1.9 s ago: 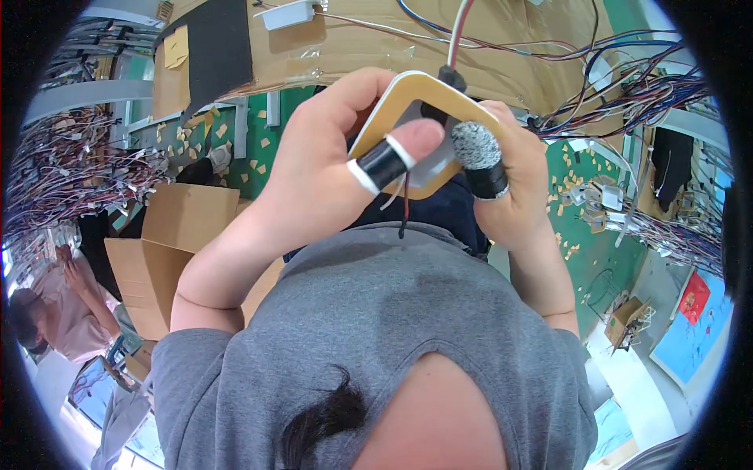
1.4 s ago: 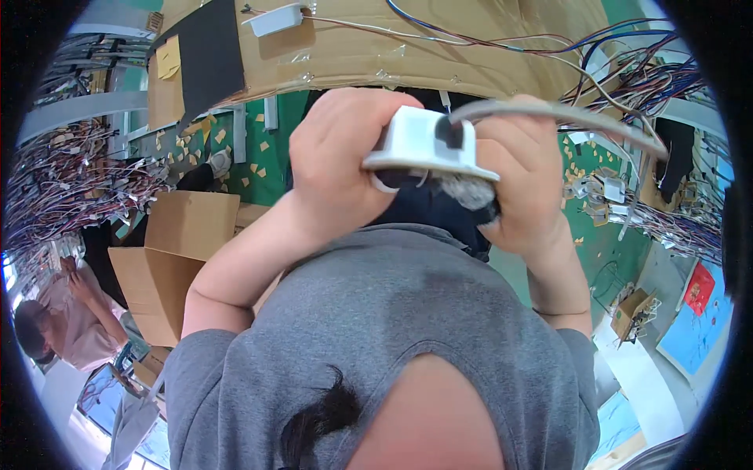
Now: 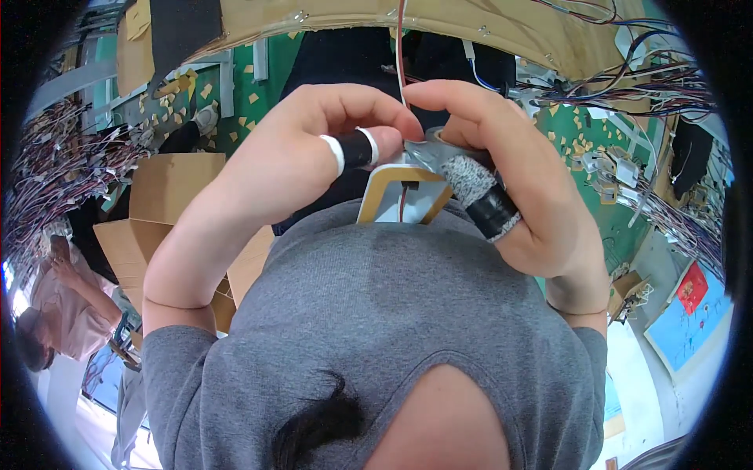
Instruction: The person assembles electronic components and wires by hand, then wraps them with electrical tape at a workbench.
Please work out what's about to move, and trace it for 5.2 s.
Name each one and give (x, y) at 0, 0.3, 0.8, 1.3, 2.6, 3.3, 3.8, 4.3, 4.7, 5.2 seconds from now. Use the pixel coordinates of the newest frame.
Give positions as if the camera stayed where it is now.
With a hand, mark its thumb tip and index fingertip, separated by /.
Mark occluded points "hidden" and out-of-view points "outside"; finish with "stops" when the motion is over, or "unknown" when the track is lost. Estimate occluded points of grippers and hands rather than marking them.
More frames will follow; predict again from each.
white plastic housing with tan gasket and wires: (405, 194) (403, 201) (410, 202) (395, 203) (396, 224) (455, 115) (545, 170) (535, 182) (548, 181) (571, 160)
roll of gray electrical tape: (453, 148) (453, 153) (478, 186) (464, 162) (450, 167) (441, 29) (441, 89) (433, 105) (425, 122) (442, 118)
left hand: (408, 139)/(409, 136) (420, 156)/(409, 160) (403, 180)/(384, 186) (376, 191)/(359, 188) (380, 212)/(374, 203) (403, 81)/(399, 67) (467, 166)/(487, 112) (502, 181)/(483, 139) (476, 225)/(487, 125) (498, 159)/(509, 105)
right hand: (470, 190)/(420, 98) (489, 205)/(414, 116) (486, 222)/(451, 172) (481, 235)/(440, 189) (468, 222)/(433, 196) (497, 78)/(453, 81) (615, 101)/(512, 116) (614, 117)/(500, 113) (624, 106)/(486, 110) (603, 89)/(508, 82)

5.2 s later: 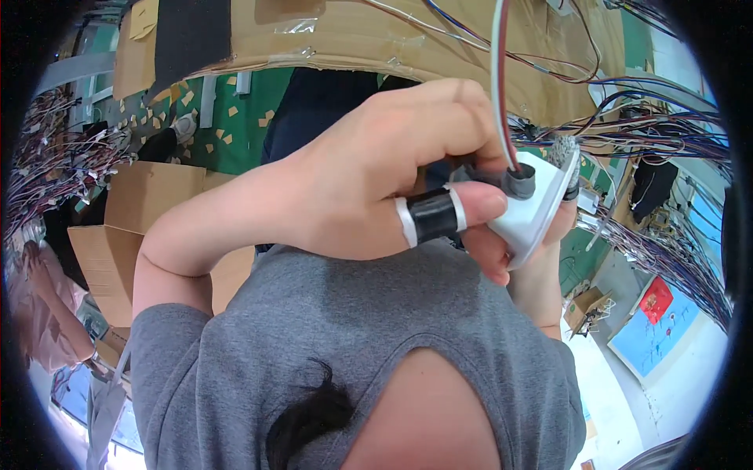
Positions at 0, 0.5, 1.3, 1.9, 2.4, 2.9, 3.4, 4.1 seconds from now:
white plastic housing with tan gasket and wires: (533, 206) (524, 205) (485, 188) (489, 211) (492, 229) (513, 260) (515, 258) (510, 190)
roll of gray electrical tape: (433, 176) (404, 154) (377, 162) (495, 84) (512, 84) (550, 130) (518, 115) hidden
left hand: (475, 212)/(488, 169) (432, 195)/(452, 164) (421, 192)/(435, 158) (491, 174)/(534, 145) (494, 189)/(526, 190) (523, 230)/(534, 209) (461, 186)/(503, 177) (453, 166)/(467, 155)
right hand: (569, 144)/(488, 141) (589, 185)/(506, 159) (466, 206)/(512, 144) (454, 250)/(498, 171) (480, 264)/(495, 172) (532, 295)/(505, 194) (530, 286)/(510, 199) (468, 202)/(542, 162)

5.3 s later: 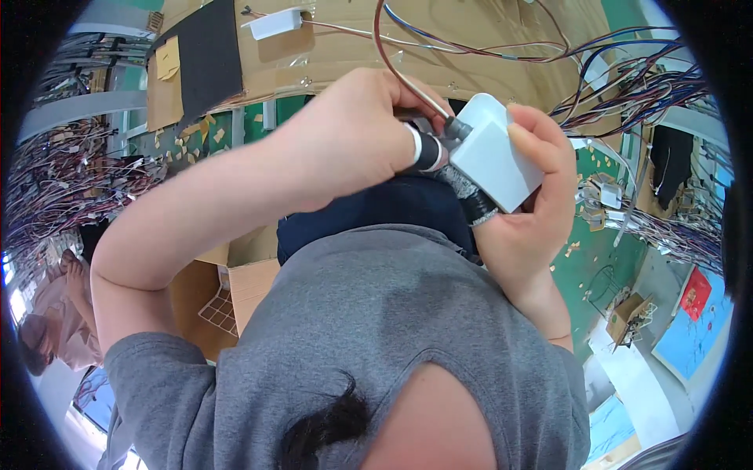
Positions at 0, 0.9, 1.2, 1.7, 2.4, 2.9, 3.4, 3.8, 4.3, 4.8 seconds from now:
white plastic housing with tan gasket and wires: (494, 155) (515, 140) (494, 159) (481, 188) (465, 171) (474, 166) (459, 173) (475, 159) (468, 183) (442, 185)
roll of gray electrical tape: (414, 123) (439, 137) (489, 100) (414, 159) (432, 107) (363, 167) (396, 117) (429, 107) (384, 133) (405, 124)
left hand: (438, 163)/(447, 130) (467, 166)/(469, 122) (430, 83)/(456, 138) (441, 186)/(445, 163) (432, 122)/(422, 70) (396, 141)/(402, 147) (411, 127)/(410, 97) (398, 122)/(420, 93) (405, 161)/(417, 134) (422, 125)/(421, 103)
right hand: (464, 171)/(514, 127) (503, 152)/(534, 117) (485, 174)/(504, 133) (463, 202)/(473, 157) (443, 197)/(465, 136) (456, 188)/(477, 131) (441, 199)/(452, 141) (454, 178)/(472, 126) (458, 201)/(465, 142) (431, 200)/(440, 148)

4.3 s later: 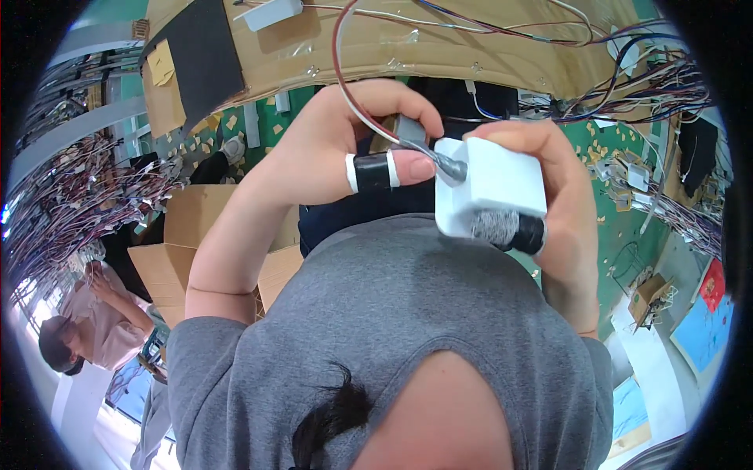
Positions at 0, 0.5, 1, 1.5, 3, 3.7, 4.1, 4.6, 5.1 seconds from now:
white plastic housing with tan gasket and wires: (494, 188) (466, 186) (472, 181) (456, 192) (433, 137) (499, 145) hidden hidden hidden
white plastic housing with tan gasket and wires: (272, 13) (272, 13) (272, 13) (272, 13) (272, 13) (272, 13) outside (442, 99) (477, 197)
roll of gray electrical tape: (400, 133) (424, 120) (448, 138) (442, 134) (457, 98) hidden hidden hidden (416, 168)
left hand: (425, 168)/(437, 130) (442, 124)/(440, 93) (363, 126)/(397, 186) (424, 135)/(394, 158) (405, 68)/(362, 84) (410, 106)/(399, 112) (309, 19)/outside (428, 167)/(396, 59) (486, 127)/(495, 133)
right hand: (483, 210)/(491, 138) (454, 204)/(463, 143) (450, 195)/(462, 142) (441, 214)/(445, 153) (415, 167)/(443, 111) (509, 162)/(530, 143) (577, 214)/(583, 206) (396, 123)/(423, 65) (495, 144)/(437, 134)

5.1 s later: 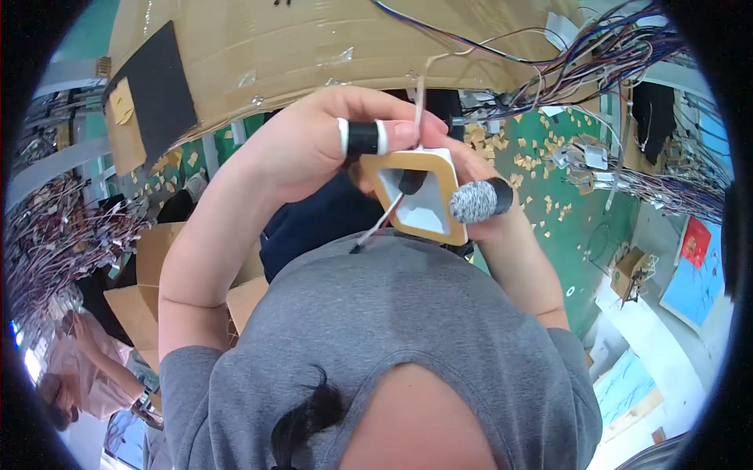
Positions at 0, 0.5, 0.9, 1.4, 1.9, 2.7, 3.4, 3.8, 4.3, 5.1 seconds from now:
white plastic housing with tan gasket and wires: (418, 194) (415, 180) (422, 182) (414, 222) (413, 191) (423, 196) (392, 154) (384, 194) (391, 167) (375, 202)
roll of gray electrical tape: (361, 179) (357, 196) (353, 213) (347, 236) (351, 230) (356, 222) hidden hidden (335, 164) (426, 141)
left hand: (423, 128)/(436, 134) (405, 111)/(413, 115) (405, 126)/(407, 114) (397, 176)/(407, 163) (395, 151)/(366, 142) (412, 127)/(411, 133) (398, 156)/(408, 89) (395, 197)/(383, 153) (408, 175)/(392, 81) (389, 191)/(377, 86)
right hand: (435, 143)/(379, 143) (415, 175)/(381, 129) (400, 222)/(412, 132) (409, 225)/(369, 171) (393, 210)/(396, 132) (448, 124)/(383, 125) (392, 192)/(367, 119) (390, 233)/(360, 176) (455, 134)/(386, 117) (407, 175)/(394, 125)

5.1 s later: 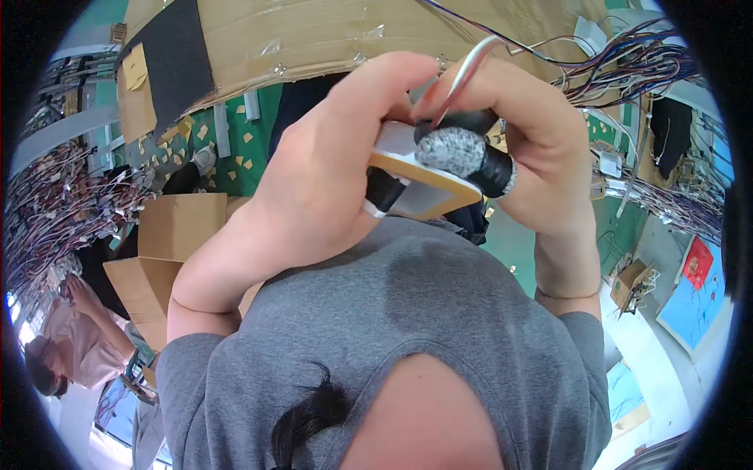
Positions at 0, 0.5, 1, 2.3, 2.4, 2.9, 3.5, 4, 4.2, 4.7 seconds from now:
white plastic housing with tan gasket and wires: (421, 174) (410, 161) (406, 215) (399, 206) (396, 206) (393, 211) (396, 213) (399, 220) (398, 212) (424, 146)
roll of gray electrical tape: (461, 122) (475, 124) (438, 157) (453, 182) (448, 180) (451, 190) (439, 181) (431, 165) (428, 158) (403, 88)
left hand: (415, 171)/(418, 61) (400, 170)/(416, 154) (427, 176)/(426, 168) (395, 182)/(394, 174) (389, 178)/(390, 167) (395, 179)/(395, 171) (381, 194)/(377, 190) (391, 205)/(384, 203) (387, 198)/(379, 194) (385, 114)/(384, 104)
right hand: (438, 156)/(430, 103) (501, 144)/(462, 122) (483, 219)/(413, 155) (437, 203)/(434, 183) (432, 196)/(428, 177) (431, 204)/(425, 189) (444, 225)/(432, 201) (442, 210)/(433, 199) (428, 188)/(419, 176) (459, 107)/(435, 114)

